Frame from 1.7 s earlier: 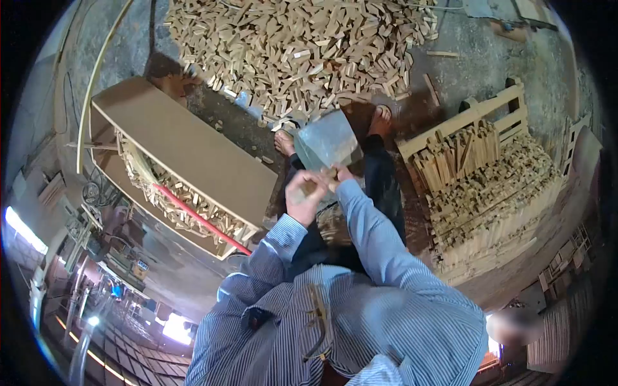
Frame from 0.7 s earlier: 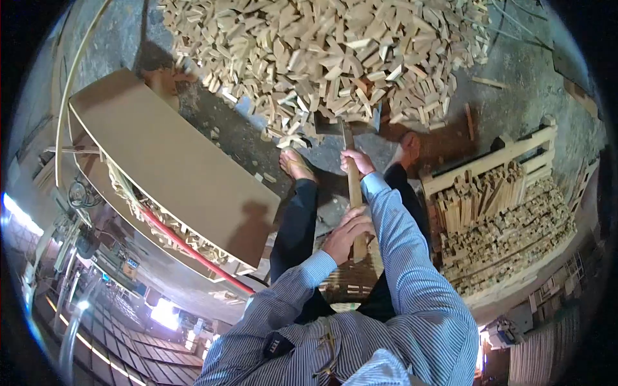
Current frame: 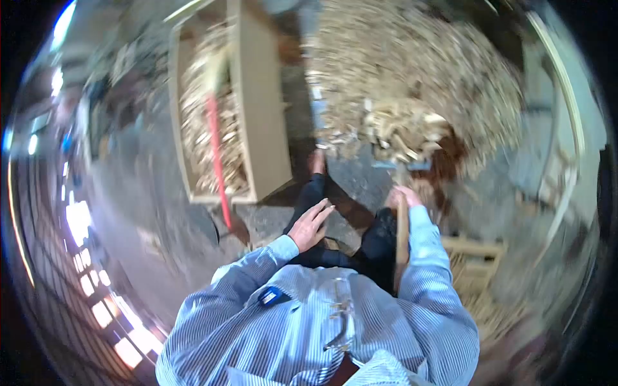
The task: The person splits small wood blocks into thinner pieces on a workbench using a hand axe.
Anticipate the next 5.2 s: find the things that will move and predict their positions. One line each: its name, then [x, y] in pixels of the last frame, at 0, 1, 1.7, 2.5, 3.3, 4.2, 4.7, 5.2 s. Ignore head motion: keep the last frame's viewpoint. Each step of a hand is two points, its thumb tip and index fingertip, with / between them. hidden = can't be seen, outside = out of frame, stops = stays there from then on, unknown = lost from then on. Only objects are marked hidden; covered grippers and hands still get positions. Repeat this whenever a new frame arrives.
metal scoop with wooden handle: [402, 169] [256, 302] [259, 311] [231, 344] [421, 194] [427, 152] [418, 169] [423, 178]
left hand: [325, 229]/[332, 208] [308, 362]/[276, 358] [276, 378]/[276, 369] [157, 374]/[165, 368] [420, 236]/[415, 224] [433, 171]/[432, 167] [402, 222]/[406, 220] [408, 266]/[415, 262]
right hand: [395, 185]/[394, 189] [281, 273]/[287, 274] [283, 270]/[296, 250] [411, 229]/[410, 221] [402, 193]/[387, 196] [415, 160]/[413, 162] [408, 176]/[407, 178] [409, 191]/[408, 193]

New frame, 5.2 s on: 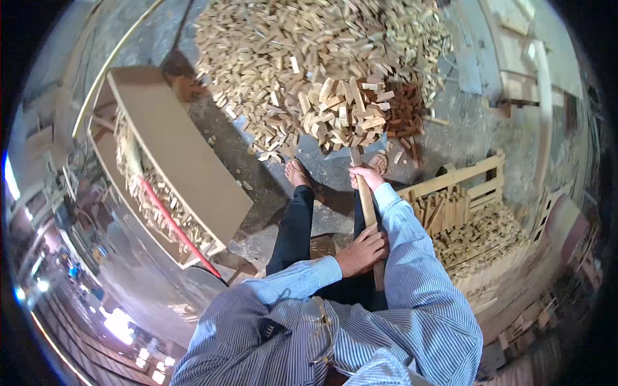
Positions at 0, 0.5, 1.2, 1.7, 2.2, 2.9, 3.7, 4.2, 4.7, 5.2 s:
metal scoop with wooden handle: [353, 150] [318, 181] [260, 365] [288, 338] [295, 353] [170, 321] [280, 183] [265, 132] [283, 134] [304, 143]
left hand: [377, 258]/[384, 249] [335, 319]/[319, 313] outside [344, 379]/[339, 373] outside [160, 357]/[155, 347] [271, 204]/[265, 204] [256, 136]/[252, 134] [297, 192]/[294, 178] [256, 247]/[249, 226]
right hand: [351, 168]/[352, 170] [326, 199]/[332, 202] [253, 336]/[257, 332] [266, 350]/[259, 328] [336, 267]/[357, 240] [254, 231]/[272, 229] [288, 204]/[284, 207] [272, 140]/[272, 140] [284, 145]/[285, 148] [304, 159]/[304, 163]

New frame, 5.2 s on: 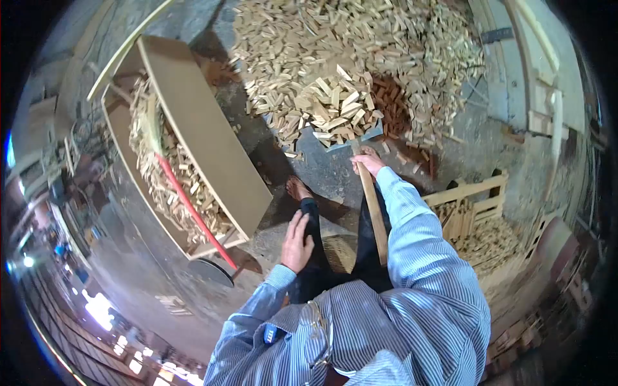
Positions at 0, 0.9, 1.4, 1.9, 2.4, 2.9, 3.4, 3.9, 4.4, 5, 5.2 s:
metal scoop with wooden handle: [353, 143] [291, 345] outside [308, 335] [322, 370] outside [447, 198] [437, 185] [414, 193] [425, 188] [428, 188]
left hand: [310, 237]/[308, 216] outside outside [348, 382]/[342, 376] outside outside [452, 295]/[447, 286] [447, 263]/[448, 251] [440, 257]/[434, 252] [430, 237]/[422, 235] [433, 235]/[426, 232]
right hand: [351, 157]/[350, 162] [294, 297]/[300, 297] [300, 383]/[301, 369] [367, 292]/[382, 265] [433, 259]/[439, 245] [443, 213]/[433, 209] [401, 189]/[376, 205] [396, 194]/[386, 194] [393, 205]/[381, 210] [414, 253]/[422, 242] [418, 216]/[406, 223]

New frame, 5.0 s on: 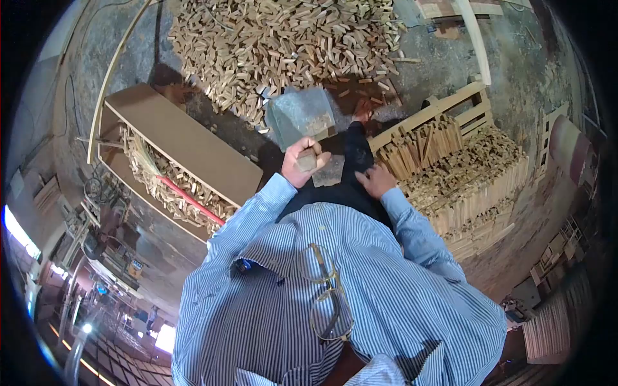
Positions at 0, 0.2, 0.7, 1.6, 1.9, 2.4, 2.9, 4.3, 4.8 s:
metal scoop with wooden handle: [301, 120] [309, 117] [324, 107] [306, 73] [309, 82] [306, 96] [297, 179] [324, 270] [298, 312]
left hand: [328, 156]/[317, 156] [334, 154]/[324, 152] [340, 136]/[331, 133] [322, 106]/[320, 104] [326, 132]/[328, 128] [344, 163]/[345, 157] [377, 226]/[371, 228] [353, 339]/[348, 328] [245, 375]/[246, 364]
right hand: [356, 176]/[369, 165] [343, 142]/[342, 152] [326, 128]/[324, 133] [305, 84]/[307, 88] [307, 98]/[310, 100] [310, 114]/[315, 115] [302, 160]/[306, 159] [338, 157]/[348, 132] [379, 158]/[388, 159]

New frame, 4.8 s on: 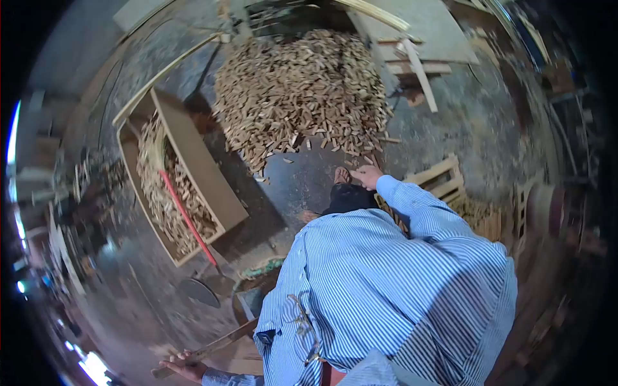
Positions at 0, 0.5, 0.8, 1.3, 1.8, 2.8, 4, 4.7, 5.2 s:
metal scoop with wooden handle: [249, 314] [289, 136] [362, 130] [376, 158] [369, 156] [348, 121] [336, 127] [264, 199] [236, 324]
left hand: [163, 362]/[169, 353] [258, 139]/[252, 142] [370, 151]/[368, 145] [385, 155]/[381, 154] [376, 156]/[372, 155] [354, 124]/[352, 123] [360, 173]/[365, 166] [313, 218]/[303, 220] outside/[274, 380]
right hand: [350, 173]/[358, 181] [320, 150]/[318, 168] [356, 148]/[345, 150] [377, 180]/[374, 183] [370, 174]/[367, 178] [350, 137]/[349, 139] [335, 145]/[338, 145] [274, 196]/[278, 195] [250, 337]/[259, 329]

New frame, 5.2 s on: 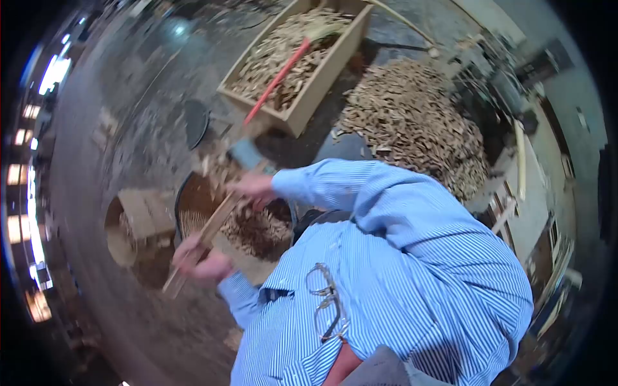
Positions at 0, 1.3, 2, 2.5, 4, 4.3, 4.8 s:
metal scoop with wooden handle: [245, 164] [293, 179] [434, 156] [385, 176] [410, 160] [425, 158] [413, 149]
left hand: [184, 260]/[191, 246] [254, 45]/[249, 68] [441, 159]/[439, 155] [405, 177]/[402, 173] [392, 186]/[396, 187] [419, 194]/[423, 192] [437, 189]/[437, 184]
right hand: [229, 188]/[240, 195] [438, 192]/[429, 195] [417, 159]/[407, 158] [358, 184]/[354, 185] [397, 167]/[395, 166] [410, 167]/[407, 167] [395, 157]/[394, 159]

